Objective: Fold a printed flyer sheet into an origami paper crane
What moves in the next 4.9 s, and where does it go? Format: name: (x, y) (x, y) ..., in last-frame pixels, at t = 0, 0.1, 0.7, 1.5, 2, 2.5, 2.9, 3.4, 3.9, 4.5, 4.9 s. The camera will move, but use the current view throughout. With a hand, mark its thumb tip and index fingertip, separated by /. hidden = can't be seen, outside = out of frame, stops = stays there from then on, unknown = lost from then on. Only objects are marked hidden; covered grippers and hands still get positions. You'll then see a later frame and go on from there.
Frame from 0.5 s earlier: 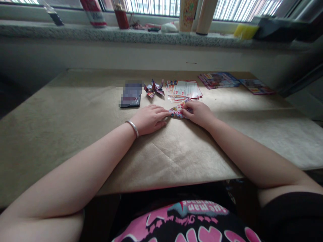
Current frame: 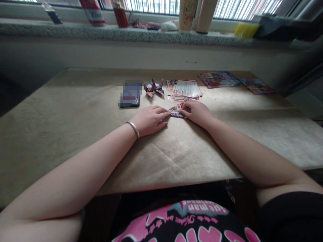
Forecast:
printed square flyer sheet: (178, 110) (178, 110) (181, 112) (177, 114) (177, 114) (177, 114) (176, 114) (175, 114) stops
left hand: (167, 123)/(171, 114) (167, 123)/(170, 114) (167, 124)/(172, 116) (167, 123)/(171, 117) (167, 123)/(171, 117) (166, 123)/(170, 117) (166, 123)/(169, 117) (165, 122)/(168, 117) (164, 120)/(165, 117) stops
right hand: (180, 111)/(183, 112) (180, 111)/(183, 112) (182, 113)/(186, 116) (178, 112)/(182, 114) (178, 112)/(182, 114) (179, 111)/(183, 112) (177, 113)/(181, 114) (177, 113)/(180, 114) (177, 113)/(181, 115) (175, 114)/(180, 113) (172, 116)/(176, 116)

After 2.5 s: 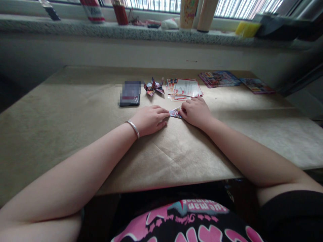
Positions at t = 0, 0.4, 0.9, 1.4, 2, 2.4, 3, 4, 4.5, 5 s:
left hand: (167, 122)/(170, 116) (167, 122)/(170, 116) (165, 122)/(168, 117) (164, 119)/(166, 117) (165, 117)/(163, 117) (167, 116)/(164, 117) (160, 115)/(158, 115) (170, 121)/(171, 116) (170, 122)/(171, 115) (169, 121)/(166, 114)
right hand: (179, 111)/(183, 111) (177, 112)/(181, 114) (178, 112)/(181, 114) (178, 112)/(181, 114) (175, 113)/(180, 113) (172, 115)/(176, 115) (173, 116)/(177, 116) (178, 111)/(181, 113) stops

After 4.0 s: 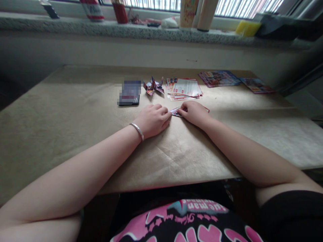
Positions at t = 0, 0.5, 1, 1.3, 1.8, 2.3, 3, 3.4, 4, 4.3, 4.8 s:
left hand: (170, 121)/(171, 115) (170, 121)/(171, 114) (168, 120)/(165, 114) (165, 117)/(161, 115) (173, 123)/(175, 111) (171, 121)/(168, 113) (161, 113)/(158, 112) (172, 124)/(174, 111) (171, 123)/(171, 114) (171, 123)/(174, 116) (173, 125)/(175, 115)
right hand: (178, 110)/(181, 113) (179, 110)/(181, 112) (179, 110)/(181, 112) (179, 110)/(181, 112) (178, 109)/(180, 112) (178, 109)/(180, 112) (178, 110)/(181, 112) (178, 109)/(180, 111) (182, 109)/(182, 109) (183, 108)/(184, 109) (184, 108)/(185, 108)

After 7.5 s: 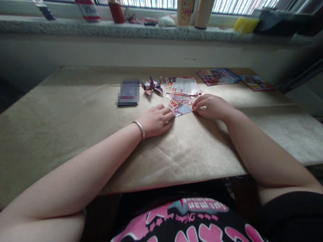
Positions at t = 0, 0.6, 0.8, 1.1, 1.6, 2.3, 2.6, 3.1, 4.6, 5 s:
printed square flyer sheet: (181, 105) (178, 106) (177, 106) (176, 107) (175, 108) (172, 107) (173, 108) (176, 108) (172, 106) (174, 105)
left hand: (172, 124)/(175, 117) (171, 122)/(174, 119) (167, 122)/(169, 121) (163, 123)/(163, 125) (158, 124)/(159, 127) (162, 122)/(165, 123) (161, 122)/(160, 124) (160, 123)/(160, 125) (163, 122)/(164, 124) (164, 122)/(165, 123)
right hand: (196, 109)/(192, 112) (184, 114)/(181, 115) (183, 114)/(181, 115) (183, 114)/(181, 115) (183, 114)/(182, 116) (176, 119)/(169, 120) (184, 116)/(175, 119) (195, 111)/(189, 115) (172, 121)/(166, 121) (180, 117)/(176, 118)

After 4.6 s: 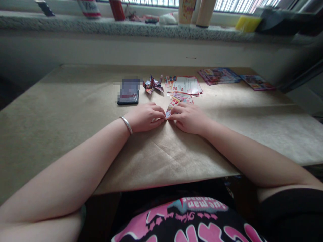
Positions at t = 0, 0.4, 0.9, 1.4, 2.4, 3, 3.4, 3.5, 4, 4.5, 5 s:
printed square flyer sheet: (174, 104) (175, 104) (180, 105) (176, 106) (172, 108) (170, 108) (169, 108) (169, 108) (169, 107) (170, 110) (170, 110)
left hand: (164, 121)/(165, 122) (165, 120)/(166, 122) (165, 121)/(168, 121) (163, 114)/(163, 117) (165, 116)/(164, 107) (170, 124)/(164, 105) (165, 112)/(161, 97) (164, 111)/(160, 97) (158, 102)/(157, 87) (162, 113)/(159, 107) (157, 116)/(156, 112)
right hand: (174, 120)/(167, 120) (182, 115)/(177, 116) (198, 105)/(196, 108) (192, 106)/(187, 104) (186, 105)/(185, 113) (178, 117)/(176, 110) (175, 119)/(168, 122) (175, 119)/(168, 123) (175, 119)/(178, 118) (176, 117)/(177, 105) (183, 114)/(184, 106)

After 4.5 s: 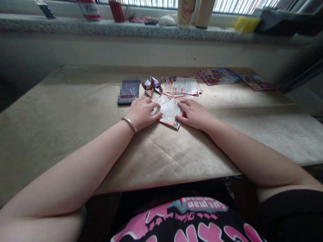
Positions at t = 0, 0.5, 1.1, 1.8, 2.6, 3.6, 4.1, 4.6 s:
printed square flyer sheet: (169, 111) (169, 111) (167, 112) (168, 112) (170, 103) (168, 106) (167, 109) (167, 102)
left hand: (162, 114)/(159, 108) (156, 117)/(156, 113) (150, 114)/(154, 110) (149, 115)/(149, 115) (152, 109)/(146, 113) (156, 110)/(156, 105) (156, 119)/(162, 113) (164, 122)/(167, 120)
right hand: (175, 118)/(176, 106) (182, 115)/(183, 107) (187, 110)/(179, 110) (189, 113)/(186, 116) (185, 108)/(189, 111) (184, 112)/(187, 113) (182, 118)/(182, 119) (181, 116)/(182, 117)

